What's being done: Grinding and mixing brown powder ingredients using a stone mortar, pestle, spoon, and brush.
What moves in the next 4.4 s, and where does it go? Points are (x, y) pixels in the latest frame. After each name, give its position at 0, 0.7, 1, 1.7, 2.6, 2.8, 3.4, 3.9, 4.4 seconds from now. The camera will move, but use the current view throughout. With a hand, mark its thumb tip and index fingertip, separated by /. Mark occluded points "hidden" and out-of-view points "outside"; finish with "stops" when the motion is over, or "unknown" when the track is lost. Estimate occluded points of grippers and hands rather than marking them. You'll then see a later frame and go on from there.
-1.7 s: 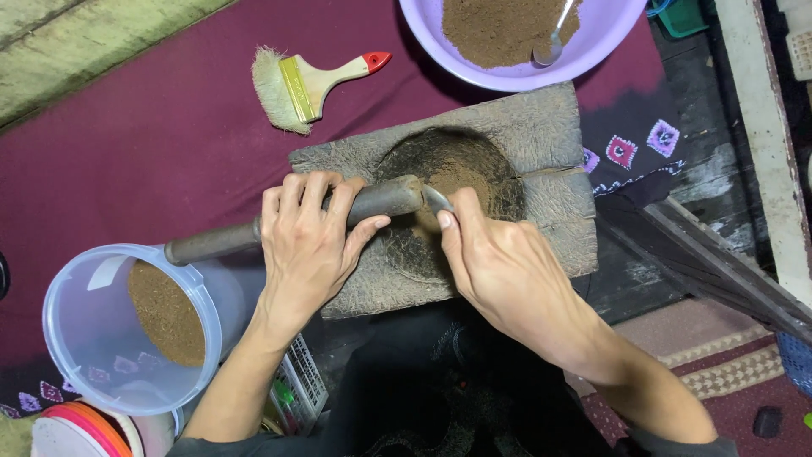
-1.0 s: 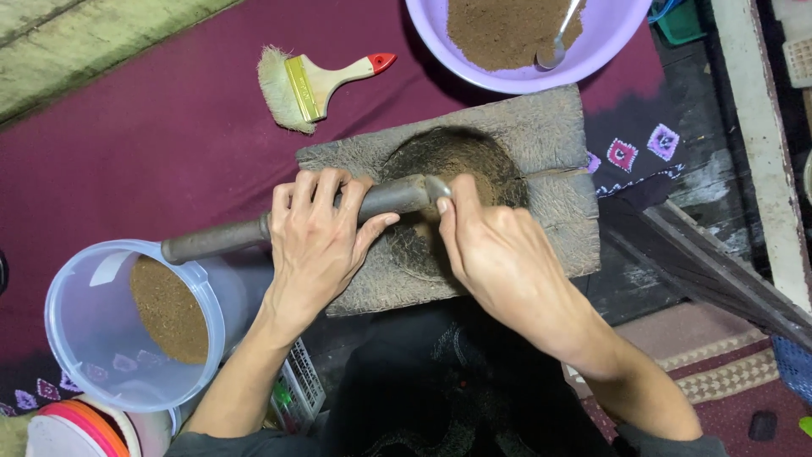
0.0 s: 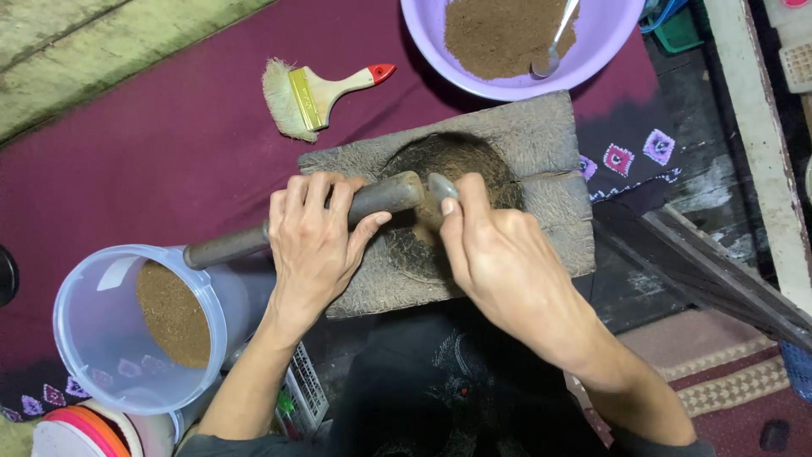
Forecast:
metal spoon: (444, 190) (433, 198) (433, 193) (444, 189) (443, 185) (454, 183) (492, 176) (444, 205) (444, 214)
left hand: (390, 211)/(361, 188) (392, 212)/(363, 189) (392, 211)/(362, 187) (394, 222)/(365, 196) (397, 226)/(375, 199) (400, 232)/(375, 201) (401, 238)/(372, 207) (395, 245)/(372, 214) (398, 249)/(374, 216)
right hand: (455, 202)/(452, 212) (438, 210)/(438, 218) (434, 208)/(441, 216) (451, 203)/(458, 216) (452, 202)/(459, 203) (448, 214)/(457, 218) (470, 193)/(464, 150) (466, 194)/(440, 199) (475, 206)/(453, 206)

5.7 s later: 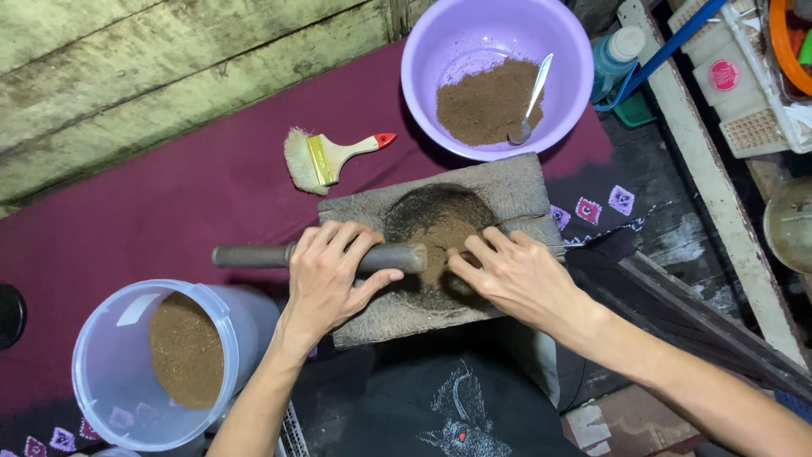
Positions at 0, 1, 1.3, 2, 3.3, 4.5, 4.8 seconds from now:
metal spoon: hidden (479, 241) (487, 239) (466, 240) (510, 219) (454, 273) (461, 260)
left hand: (403, 273)/(381, 246) (404, 267)/(380, 242) (401, 269)/(378, 245) (399, 268)/(375, 245) (401, 267)/(377, 244) (395, 256)/(380, 240) (402, 265)/(378, 240)
right hand: (471, 253)/(455, 249) (475, 253)/(443, 239) (485, 254)/(452, 237) (478, 247)/(447, 228) (459, 248)/(450, 248) (445, 272)/(432, 265) (462, 262)/(447, 255)

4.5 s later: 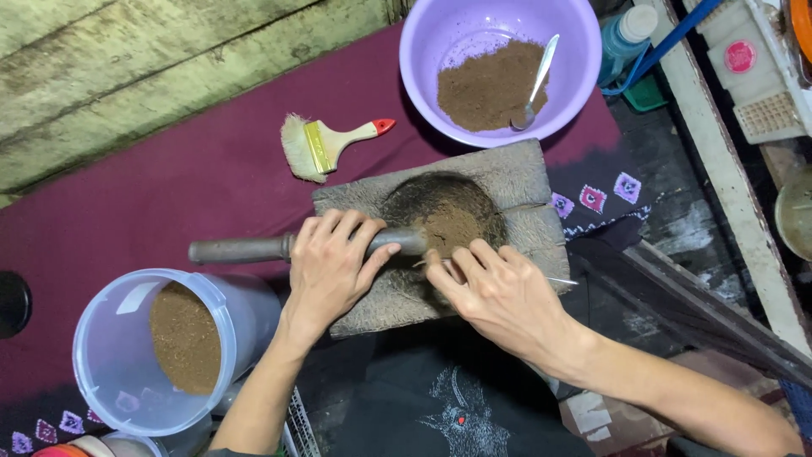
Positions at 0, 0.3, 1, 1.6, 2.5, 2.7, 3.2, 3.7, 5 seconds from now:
dark cylindrical pestle: (308, 246) (314, 245) (314, 245) (313, 246) (317, 243) (326, 243) stops
metal spoon: (457, 264) (465, 250) (483, 220) (457, 219) (467, 230) (470, 239) (434, 228) (434, 234) (434, 241)
left hand: (398, 245)/(383, 228) (404, 254)/(381, 229) (405, 262)/(377, 236) (410, 261)/(378, 231) (405, 262)/(379, 235) stops
right hand: (448, 262)/(435, 255) (466, 252)/(451, 245) (485, 240)/(445, 211) (436, 240)/(418, 205) (462, 240)/(449, 222) (466, 253)/(447, 229) (453, 221)/(431, 213) (455, 223)/(443, 223) (443, 238)/(442, 235)

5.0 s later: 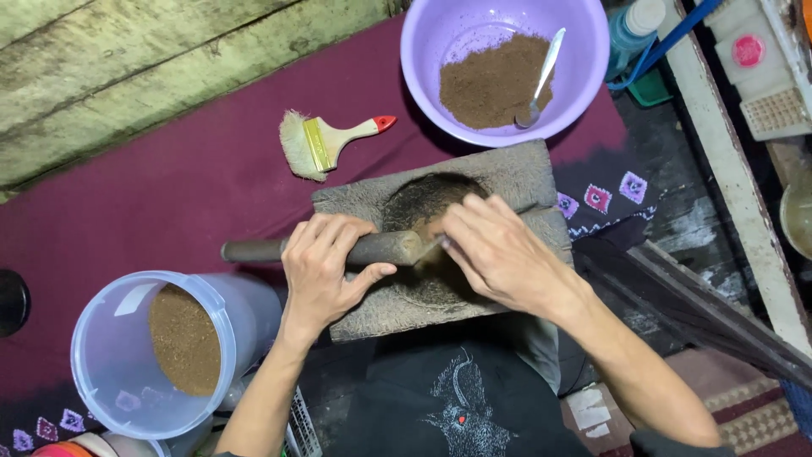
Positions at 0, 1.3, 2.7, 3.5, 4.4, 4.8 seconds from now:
metal spoon: (434, 245) (426, 234) (418, 233) (433, 240) (435, 236) (431, 244)
left hand: (398, 265)/(375, 234) (392, 259)/(374, 231) (385, 260)/(368, 230) (382, 258)/(365, 228) (387, 260)/(368, 230) (390, 259)/(368, 228)
right hand: (443, 242)/(442, 238) (436, 233)/(443, 233) (425, 231)/(425, 225) (439, 236)/(450, 234) (434, 237)/(436, 226) (431, 246)/(432, 232)

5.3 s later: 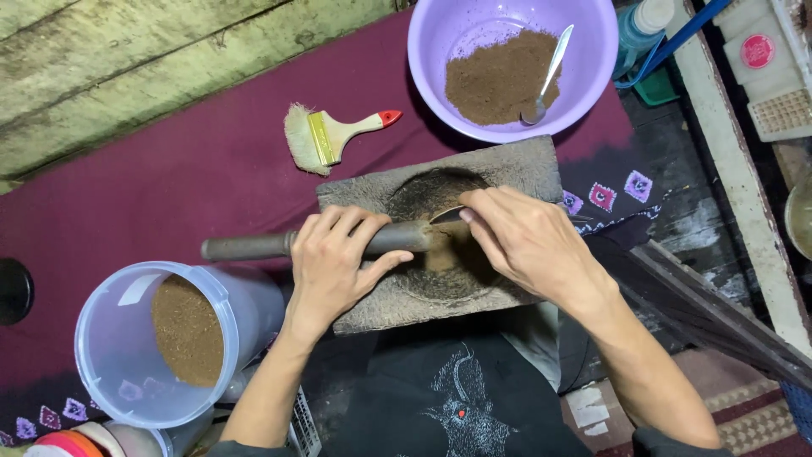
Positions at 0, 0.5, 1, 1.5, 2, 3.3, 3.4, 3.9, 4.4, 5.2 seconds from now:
metal spoon: (458, 211) (529, 199) (454, 221) (462, 216) (452, 216) (453, 200) (458, 193) (472, 207) (461, 240) (465, 240)
right hand: (469, 214)/(468, 210) (441, 221)/(431, 216) (468, 218)/(474, 213) (471, 204)/(496, 216) (454, 208)/(483, 214) (466, 202)/(482, 204) (466, 202)/(482, 196) (467, 220)/(468, 190) (473, 238)/(466, 232) (473, 251)/(470, 249)

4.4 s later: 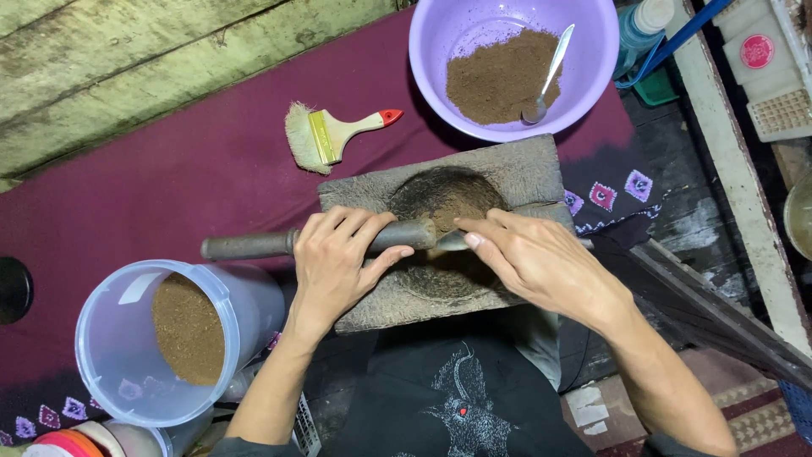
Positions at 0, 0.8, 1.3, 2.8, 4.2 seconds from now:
right hand: (474, 239)/(467, 232) (474, 251)/(471, 249) (466, 249)/(466, 253) stops

